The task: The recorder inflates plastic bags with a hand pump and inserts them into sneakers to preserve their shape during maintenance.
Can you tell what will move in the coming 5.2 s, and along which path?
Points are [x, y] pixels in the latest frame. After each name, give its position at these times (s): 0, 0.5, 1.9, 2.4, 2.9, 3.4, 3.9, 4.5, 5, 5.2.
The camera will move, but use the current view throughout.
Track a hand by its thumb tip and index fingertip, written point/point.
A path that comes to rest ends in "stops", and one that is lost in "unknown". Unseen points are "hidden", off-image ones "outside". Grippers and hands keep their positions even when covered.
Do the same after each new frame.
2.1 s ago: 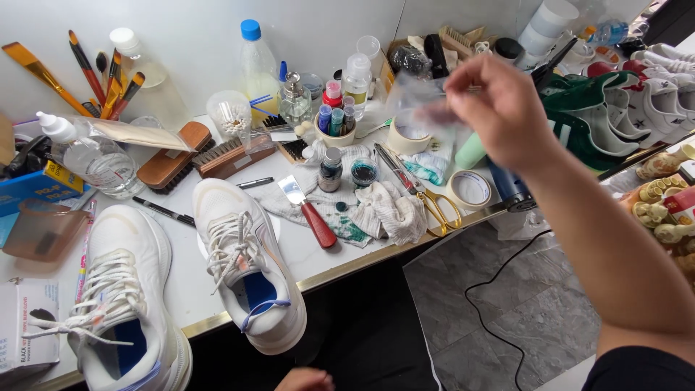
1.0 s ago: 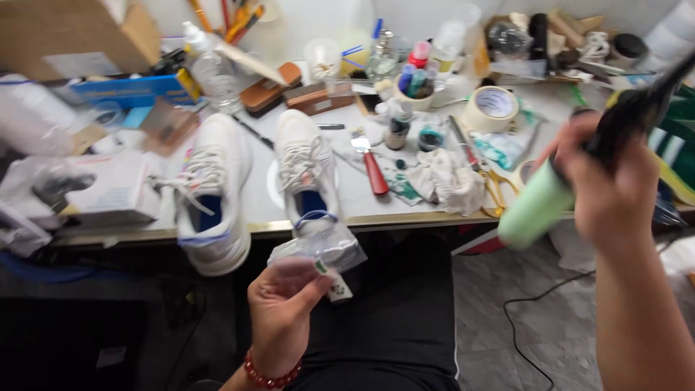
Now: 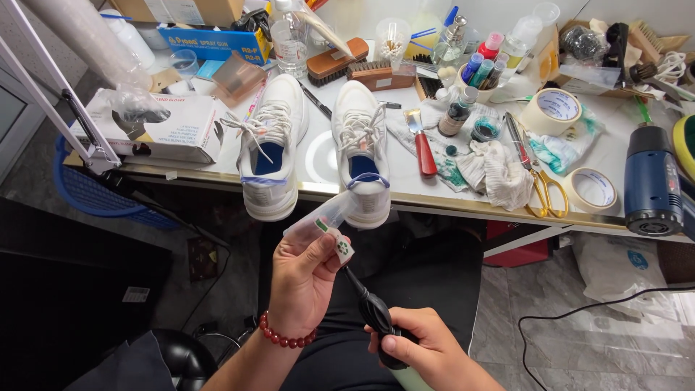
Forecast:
clear inflatable plastic bag: [321, 220] [322, 221] [342, 254] [333, 250] [330, 246] [219, 208] [236, 212] [230, 250] [189, 272] [206, 303]
green and black hand pump: [393, 348] [391, 341] [393, 350] [394, 350] [397, 352] [343, 318] [340, 335] [355, 341] [360, 357] [362, 358]
left hand: [326, 238]/[329, 224] [334, 249]/[330, 226] [356, 284]/[357, 285] [360, 288]/[365, 261] [360, 271]/[369, 259] [216, 201]/[255, 224] [251, 268]/[277, 286] [260, 291]/[288, 309] [252, 315]/[285, 333] [278, 320]/[305, 332]
right hand: [384, 342]/[372, 338] [383, 331]/[369, 328] [386, 339]/[375, 341] [395, 331]/[376, 343] [394, 321]/[371, 339] [355, 360]/[340, 304] [343, 365]/[340, 313] [359, 367]/[355, 323] [362, 375]/[359, 334] [352, 360]/[355, 321]

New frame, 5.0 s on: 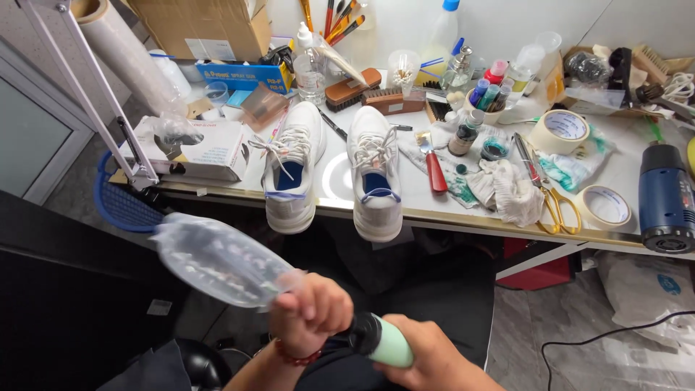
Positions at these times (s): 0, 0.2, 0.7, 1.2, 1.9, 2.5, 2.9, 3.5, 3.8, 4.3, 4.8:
clear inflatable plastic bag: [223, 261] [236, 289] [246, 234] [195, 195] [390, 224] [425, 232] [470, 220] [412, 161] [392, 166] [410, 184] [399, 208]
green and black hand pump: [371, 337] [373, 336] [361, 310] [443, 303] [680, 125] [661, 122] stops
white sneaker with blue heel trim: [374, 172] [374, 172] [374, 172] [374, 172] [374, 172] [374, 172] [374, 172] [386, 173] [389, 178] [383, 170] [380, 177]
left hand: [276, 300]/[304, 320] [298, 306]/[323, 320] [289, 273]/[310, 269] [236, 240]/[254, 254] [377, 256]/[379, 258] [414, 262]/[414, 266] [405, 246]/[404, 232] [387, 155]/[383, 147] [386, 155]/[383, 149] [382, 166]/[366, 139] [358, 167]/[358, 156]
right hand: [377, 370]/[374, 330] [367, 354]/[370, 317] [370, 323]/[387, 291] [426, 325]/[434, 303] [626, 143]/[682, 134] [418, 254]/[420, 222] [450, 244]/[458, 207] [425, 192]/[432, 148] [419, 194]/[394, 163] [427, 208]/[412, 186] [423, 238]/[421, 213]

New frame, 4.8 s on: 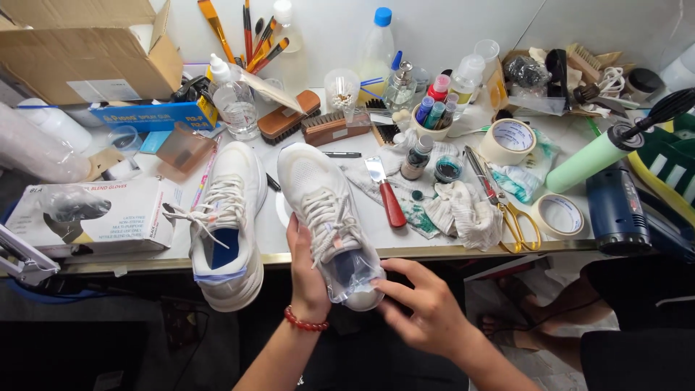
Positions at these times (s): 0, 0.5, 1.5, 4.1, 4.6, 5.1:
clear inflatable plastic bag: [351, 274] [401, 324] hidden hidden hidden hidden
white sneaker with blue heel trim: [328, 222] [297, 288] [352, 327] [374, 339] [381, 332] [352, 332]
left hand: [298, 228]/[299, 206] [211, 332]/[252, 233] [258, 307]/[294, 275] [318, 365]/[317, 363] [339, 370]/[333, 381] [312, 356]/[301, 298]
right hand: [381, 305]/[375, 280] [393, 349]/[417, 307] [424, 325]/[401, 319] unknown

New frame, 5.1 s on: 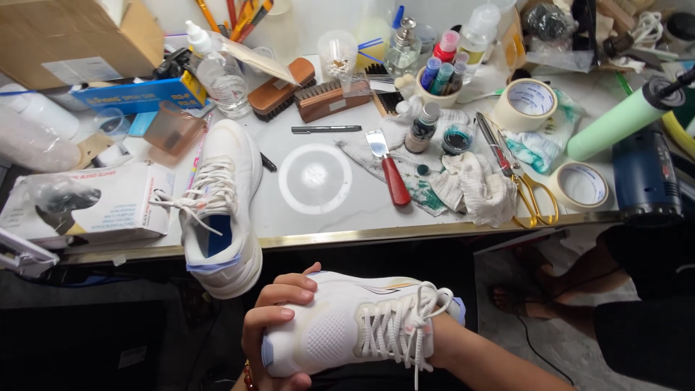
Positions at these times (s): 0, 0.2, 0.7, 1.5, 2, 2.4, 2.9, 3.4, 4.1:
white sneaker with blue heel trim: [358, 323] [352, 318] [359, 297] [356, 279] [350, 270] [368, 280] [343, 287] [294, 200] [278, 201]
left hand: [306, 373]/[292, 309] [306, 357]/[293, 300] [305, 341]/[289, 288] [308, 285]/[297, 231] [297, 262]/[286, 208] [295, 241]/[310, 196] [268, 217]/[301, 186] [292, 296]/[281, 268] [257, 281]/[195, 264]
right hand: [413, 390]/[400, 375] [407, 363]/[395, 348] [373, 340]/[357, 323] [425, 273]/[403, 277] [437, 276]/[430, 271] [425, 293]/[431, 285] [412, 379]/[420, 306] [311, 273]/[338, 222] [297, 285]/[322, 237]

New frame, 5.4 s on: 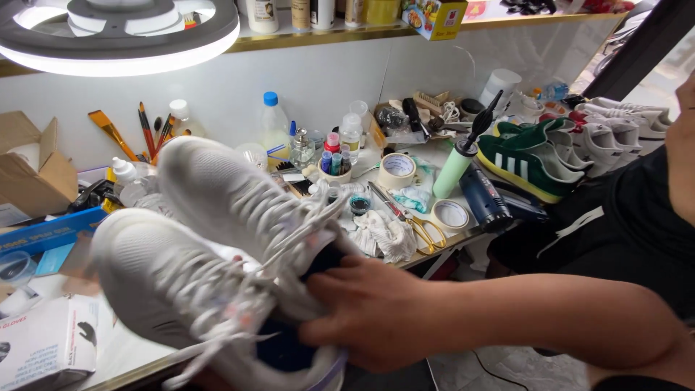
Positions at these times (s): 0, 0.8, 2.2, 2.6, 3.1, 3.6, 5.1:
white sneaker with blue heel trim: [252, 215] hidden [489, 20] [489, 20] [489, 20] hidden hidden
white sneaker with blue heel trim: [206, 304] hidden [462, 20] [462, 20] [462, 20] hidden hidden
clear inflatable plastic bag: hidden hidden hidden hidden [395, 87] [320, 269] [263, 328]
clear inflatable plastic bag: hidden hidden hidden hidden [395, 94] [309, 290] [218, 266]
left hand: [238, 381]/[277, 338] [329, 295]/[340, 287] [291, 311]/[285, 304] [299, 286]/[289, 268] [295, 289]/[284, 272] [288, 275]/[280, 257] [288, 341]/[272, 326]

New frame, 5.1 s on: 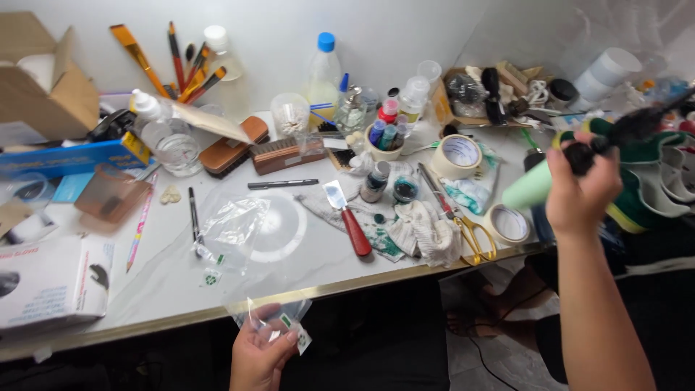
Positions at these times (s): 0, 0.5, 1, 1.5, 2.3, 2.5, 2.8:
green and black hand pump: [554, 172] [363, 372] [354, 367] [357, 368] [357, 387] outside [351, 390]
clear inflatable plastic bag: [269, 310] [236, 299] [229, 296] [234, 301] [235, 326] [239, 328] [248, 315]
left hand: [293, 331]/[279, 307] [260, 313]/[237, 285] [262, 319]/[248, 293] [285, 332]/[273, 307] [289, 344]/[293, 332] [291, 344]/[295, 341] [303, 347]/[307, 341]
right hand: [547, 156]/[565, 147] outside/[347, 339] outside/[332, 335] outside/[335, 334] outside/[332, 361] outside/[334, 367] outside

